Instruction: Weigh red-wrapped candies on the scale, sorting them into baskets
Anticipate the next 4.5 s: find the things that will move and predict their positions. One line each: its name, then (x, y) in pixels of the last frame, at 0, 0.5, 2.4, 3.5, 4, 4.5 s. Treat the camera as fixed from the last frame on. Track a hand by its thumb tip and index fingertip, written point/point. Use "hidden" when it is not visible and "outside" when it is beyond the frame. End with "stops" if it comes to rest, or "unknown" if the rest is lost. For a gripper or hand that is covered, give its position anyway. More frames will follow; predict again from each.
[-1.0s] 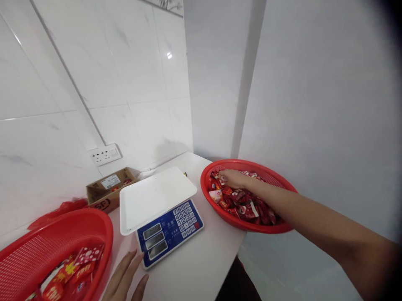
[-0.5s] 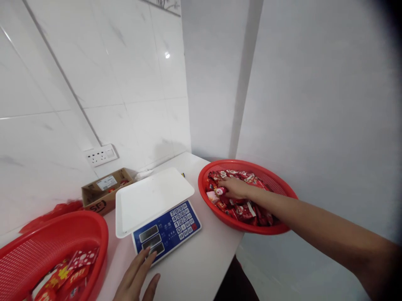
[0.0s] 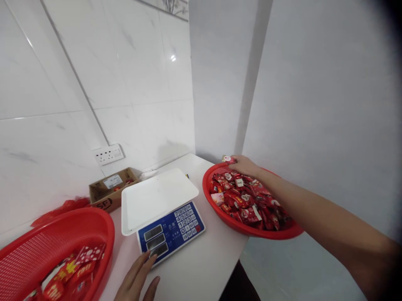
red snack packet with black lettering: hidden hidden hidden (234, 199) (181, 258) outside
dark red candy with white lettering: hidden (170, 175) (169, 197) stops
small red and gold candy: (227, 159) (164, 160) (152, 183) stops
left hand: (155, 280)/(156, 257) (147, 293)/(148, 267) outside/(160, 280) (189, 268)/(185, 239) (171, 233)/(182, 233) (142, 269)/(152, 263)
right hand: (230, 168)/(229, 167) (163, 170)/(164, 167) (250, 220)/(235, 205) (223, 178)/(222, 172) (188, 252)/(164, 235) (166, 189)/(172, 179)

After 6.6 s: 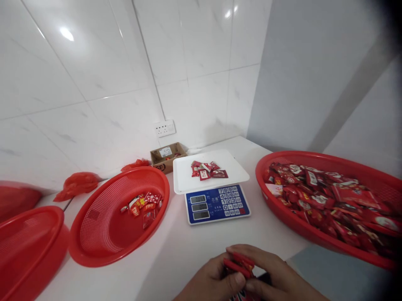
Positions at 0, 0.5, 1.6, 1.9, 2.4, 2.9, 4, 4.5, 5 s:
red perforated plastic basket: (28, 251) (28, 251) (28, 251) (28, 251) (28, 251) (28, 251) (28, 251) (76, 238) (120, 211)
red snack packet with black lettering: (240, 283) (238, 281) (206, 267) (208, 267) (214, 270) (210, 269) (222, 254) hidden hidden
square red candy with white label: (203, 175) (203, 175) (213, 172) (307, 175) hidden hidden hidden hidden hidden
left hand: (245, 276)/(258, 269) (236, 261)/(248, 256) (199, 245)/(209, 242) (204, 241)/(213, 239) (209, 242)/(214, 234) (211, 247)/(214, 242) (208, 249)/(201, 222) (133, 227)/(127, 213) (196, 200)/(191, 177)
right hand: (241, 281)/(225, 250) (238, 265)/(223, 251) (215, 170)/(213, 170) (292, 173)/(289, 165) (221, 231)/(217, 235) (209, 226)/(202, 218) (227, 252)/(227, 257) (282, 203)/(278, 187) (269, 214)/(264, 195)

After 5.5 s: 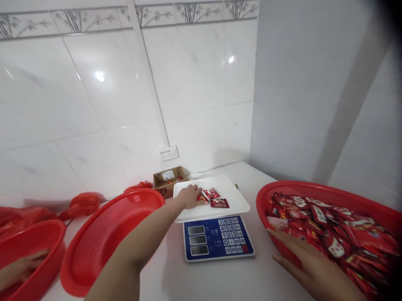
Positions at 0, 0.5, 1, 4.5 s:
left hand: (204, 201)/(203, 192) (177, 193)/(177, 189) (189, 204)/(187, 187) (240, 285)/(240, 268)
right hand: (275, 255)/(268, 232) (274, 254)/(268, 232) (275, 254)/(268, 231) (291, 185)/(289, 184)

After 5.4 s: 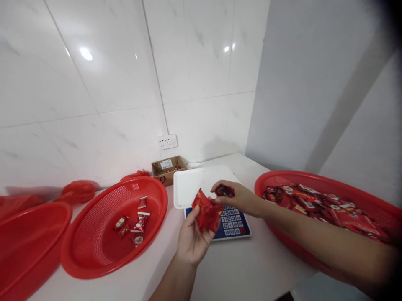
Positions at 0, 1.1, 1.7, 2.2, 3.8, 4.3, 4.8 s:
red snack packet with yellow lettering: (205, 209) (195, 241) (207, 191) stops
plain red snack packet: (211, 219) (205, 254) (207, 251) (232, 274) hidden hidden (230, 273)
narrow dark red candy: (223, 191) (192, 186) stops
left hand: (199, 205)/(204, 200) (195, 236)/(196, 226) (201, 243)/(198, 232) (236, 279)/(223, 249) unknown
right hand: (213, 200)/(213, 194) (197, 189)/(196, 197) (218, 198)/(212, 189) (234, 269)/(237, 268) unknown

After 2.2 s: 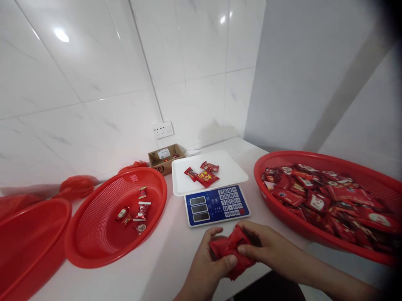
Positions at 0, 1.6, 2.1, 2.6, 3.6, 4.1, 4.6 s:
plain red snack packet: (234, 253) hidden hidden (232, 251) (233, 264) (232, 264) (230, 260)
small orange-red candy: hidden hidden hidden (255, 155) (222, 175) stops

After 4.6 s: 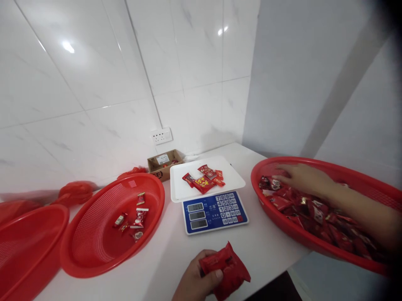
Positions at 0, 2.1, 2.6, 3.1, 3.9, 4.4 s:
red perforated plastic basket: (114, 224) hidden (23, 276) stops
red snack packet with yellow lettering: (203, 184) (203, 184) (203, 184) (194, 179) (174, 166) (139, 238)
plain red snack packet: (226, 270) (272, 212) (270, 211) (263, 212) stops
narrow dark red candy: (188, 179) (188, 179) (188, 179) (197, 174) hidden hidden
red patterned candy: (207, 171) (207, 171) (207, 171) (214, 176) hidden hidden

